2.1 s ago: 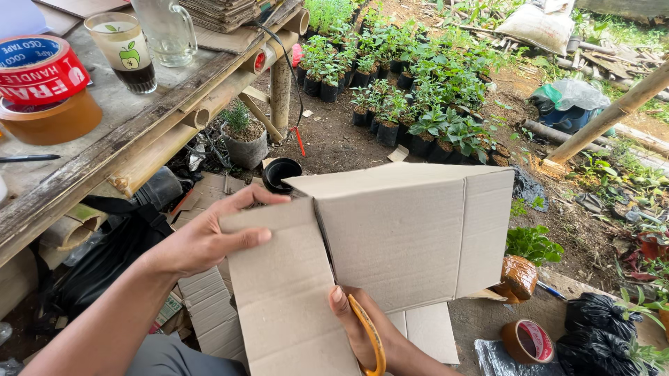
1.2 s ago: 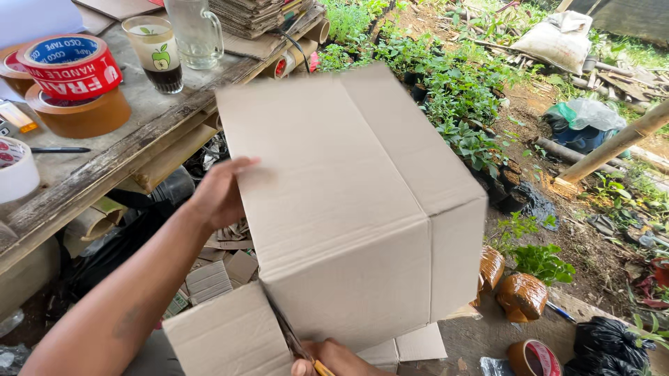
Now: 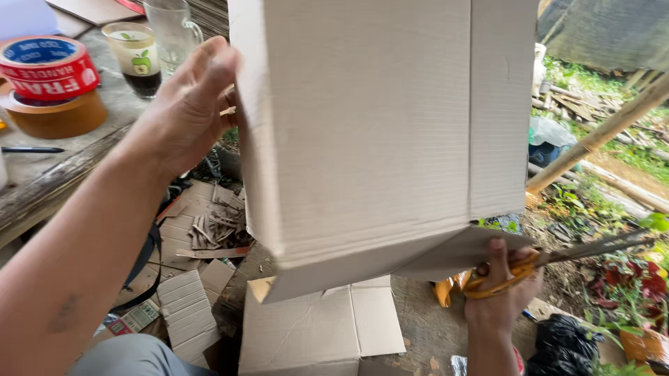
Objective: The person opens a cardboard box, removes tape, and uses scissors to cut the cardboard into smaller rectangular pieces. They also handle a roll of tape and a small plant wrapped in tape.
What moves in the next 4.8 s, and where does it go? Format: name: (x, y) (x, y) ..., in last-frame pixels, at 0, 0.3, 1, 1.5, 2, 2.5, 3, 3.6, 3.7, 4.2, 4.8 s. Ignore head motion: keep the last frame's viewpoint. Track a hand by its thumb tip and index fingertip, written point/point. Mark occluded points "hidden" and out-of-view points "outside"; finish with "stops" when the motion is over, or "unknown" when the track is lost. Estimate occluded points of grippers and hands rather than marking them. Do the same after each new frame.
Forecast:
orange-handled scissors: (535, 262) (515, 250) (388, 252) (342, 310) (302, 333) (296, 319) (303, 320) (301, 320) (301, 318) (308, 327) (322, 339)
large creased cardboard sheet: (376, 167) (364, 167) (357, 171) (345, 218) (340, 229) (378, 210) (377, 206) (384, 215) (383, 212) (388, 219) (393, 224)
long cardboard strip: hidden (222, 112) (274, 106) (257, 170) (249, 182) (259, 157) (253, 157) (259, 165) (257, 161) (268, 172) (265, 184)
left hand: (227, 73)/(252, 47) (201, 50)/outside (258, 137)/(265, 149) (253, 220)/(252, 216) (242, 202)/(246, 212) (246, 215)/(252, 220) (246, 214)/(256, 219) (252, 224)/(259, 233) (251, 224)/(257, 234) (260, 233)/(266, 243) (261, 256)/(267, 249)
right hand: (496, 240)/(515, 253) (487, 234)/(500, 245) (374, 259)/(374, 260) (335, 321)/(333, 321) (309, 331)/(306, 369) (304, 329)/(282, 349) (306, 333)/(300, 355) (302, 330)/(295, 353) (303, 329)/(296, 352) (313, 319)/(302, 348) (302, 320)/(297, 359)

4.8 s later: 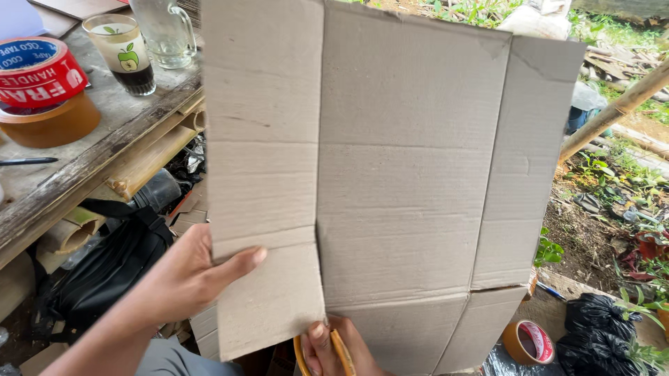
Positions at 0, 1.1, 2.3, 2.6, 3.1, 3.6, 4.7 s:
orange-handled scissors: (332, 334) (315, 312) (337, 311) (338, 318) (337, 309) (339, 286) (313, 254)
large creased cardboard sheet: (402, 214) (393, 221) (416, 230) (422, 227) (425, 211) (417, 206) (413, 226)
long cardboard strip: (263, 178) (237, 209) (249, 224) (247, 223) (228, 220) (238, 214) (236, 226)
left hand: (263, 254)/(270, 245) (224, 206)/(244, 200) (234, 246)/(256, 242) (239, 245)/(255, 254) (212, 239)/(241, 233) (217, 240)/(246, 228) (213, 158)/(233, 140)
right hand: (311, 318)/(309, 354) (321, 317)/(315, 345) (350, 311)/(344, 309) (351, 309)/(344, 306) (341, 302)/(336, 302) (329, 284)/(332, 293) (328, 258)/(312, 305)

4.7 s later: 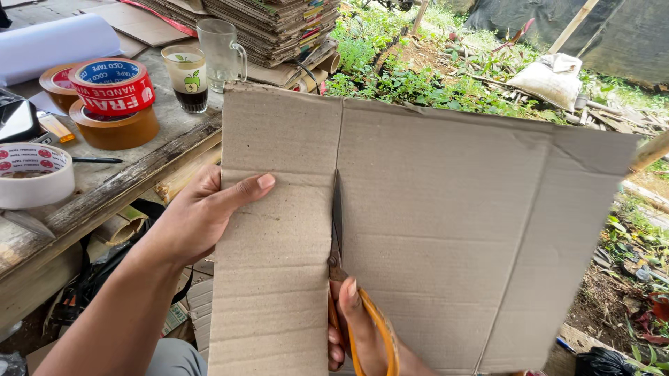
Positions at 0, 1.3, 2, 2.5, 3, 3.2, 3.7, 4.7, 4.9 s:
orange-handled scissors: (337, 274) (363, 270) (336, 210) (322, 169) (344, 233) (404, 282) (559, 305) (489, 284) (472, 285)
large creased cardboard sheet: (434, 251) (448, 248) (417, 224) (415, 211) (396, 265) stops
cardboard sheet with a tear: hidden hidden hidden hidden (358, 369) (358, 369) (358, 369) (343, 281) (332, 293)
long cardboard strip: (274, 240) (285, 241) (269, 233) (273, 243) (235, 273) (245, 249) (239, 284) hidden hidden
left hand: (265, 180)/(278, 166) (263, 192)/(284, 196) (245, 158)/(260, 163) (243, 162)/(252, 162) (261, 231)/(251, 227) (273, 202)/(272, 185) (289, 262)/(276, 247) (264, 199)/(265, 203) (252, 216)/(258, 218)
right hand: (351, 277)/(330, 323) (349, 259)/(347, 280) (318, 190)/(321, 222) (310, 154)/(296, 164) (336, 228)/(338, 258) (388, 289)/(387, 304) (505, 288)/(516, 290) (466, 273)/(475, 280) (460, 272)/(457, 277)

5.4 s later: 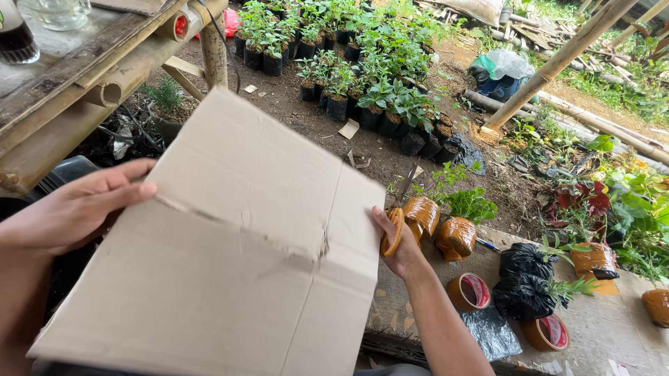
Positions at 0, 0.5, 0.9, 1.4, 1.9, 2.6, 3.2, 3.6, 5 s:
orange-handled scissors: (395, 219) (380, 219) (382, 214) (350, 224) (337, 236) (331, 223) (357, 130) (354, 131) (432, 251)
cardboard sheet with a tear: (230, 256) (271, 179) (288, 193) (288, 166) (303, 104) (303, 104) (303, 104) (294, 107) (214, 179)
left hand: (155, 189)/(176, 183) (226, 87)/(219, 77) (261, 325)/(296, 270) (259, 259)/(263, 218) (268, 164)/(245, 157) (254, 168)/(247, 157) (252, 149)/(234, 160) (256, 149)/(244, 155) (137, 188)/(149, 189)
right hand: (377, 212)/(374, 219) (355, 230)/(371, 224) (367, 214)/(379, 210) (339, 237)/(356, 235) (325, 243)/(342, 243) (329, 225)/(335, 226) (342, 130)/(356, 135) (343, 128)/(353, 135) (422, 229)/(415, 232)

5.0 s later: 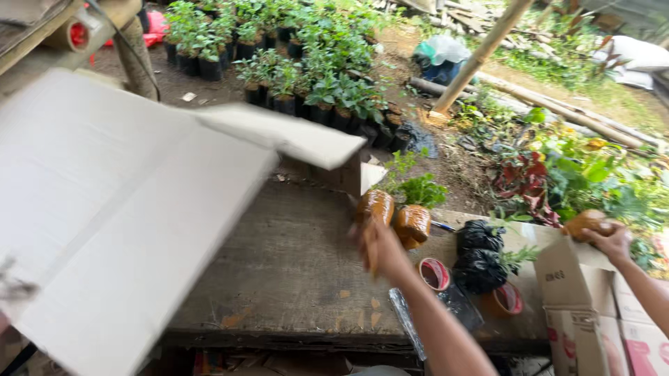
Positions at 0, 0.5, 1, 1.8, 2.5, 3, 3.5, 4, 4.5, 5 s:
orange-handled scissors: (371, 249) (325, 302) (325, 302) (325, 302) (335, 304) outside hidden hidden hidden hidden
cardboard sheet with a tear: (115, 219) (153, 254) (186, 283) (199, 264) (225, 252) stops
thin-stemmed plant in tape-wrapped pot: (376, 207) (356, 215) (385, 178) (238, 225) (185, 285) (159, 282) (132, 279) (140, 280) (131, 282) (136, 261)
leafy plant in tape-wrapped pot: (412, 225) (412, 225) (412, 225) (412, 225) (412, 225) (412, 225) (412, 225) (412, 225) (412, 225) (385, 225)
right hand: (359, 228)/(353, 232) (347, 248)/(368, 246) (381, 174)/(412, 173) (249, 227)/(233, 223) (327, 327)/(346, 291) outside (554, 372)/(555, 375) (656, 357)/(608, 318) (497, 313)/(500, 320) (380, 212)/(416, 219)

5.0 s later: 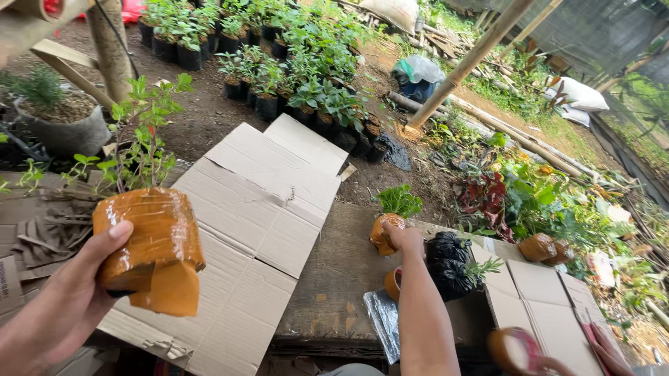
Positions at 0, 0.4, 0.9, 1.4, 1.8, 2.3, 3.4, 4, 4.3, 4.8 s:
thin-stemmed plant in tape-wrapped pot: (149, 238) (153, 228) (203, 191) (166, 163) (198, 202) (148, 195) (345, 195) (359, 204) stops
leafy plant in tape-wrapped pot: (387, 233) (371, 254) (141, 363) hidden hidden hidden hidden hidden hidden hidden
left hand: (121, 227)/(154, 231) (123, 212)/(158, 209) (213, 178)/(230, 191) (140, 156)/(176, 168) (38, 187)/(91, 188) (142, 188)/(162, 183) (116, 345)/(166, 257) (131, 334)/(180, 301) (163, 321)/(184, 273) (93, 262)/(62, 215)
right hand: (382, 220)/(416, 231) (385, 248)/(381, 245) (172, 340)/(192, 252) unknown

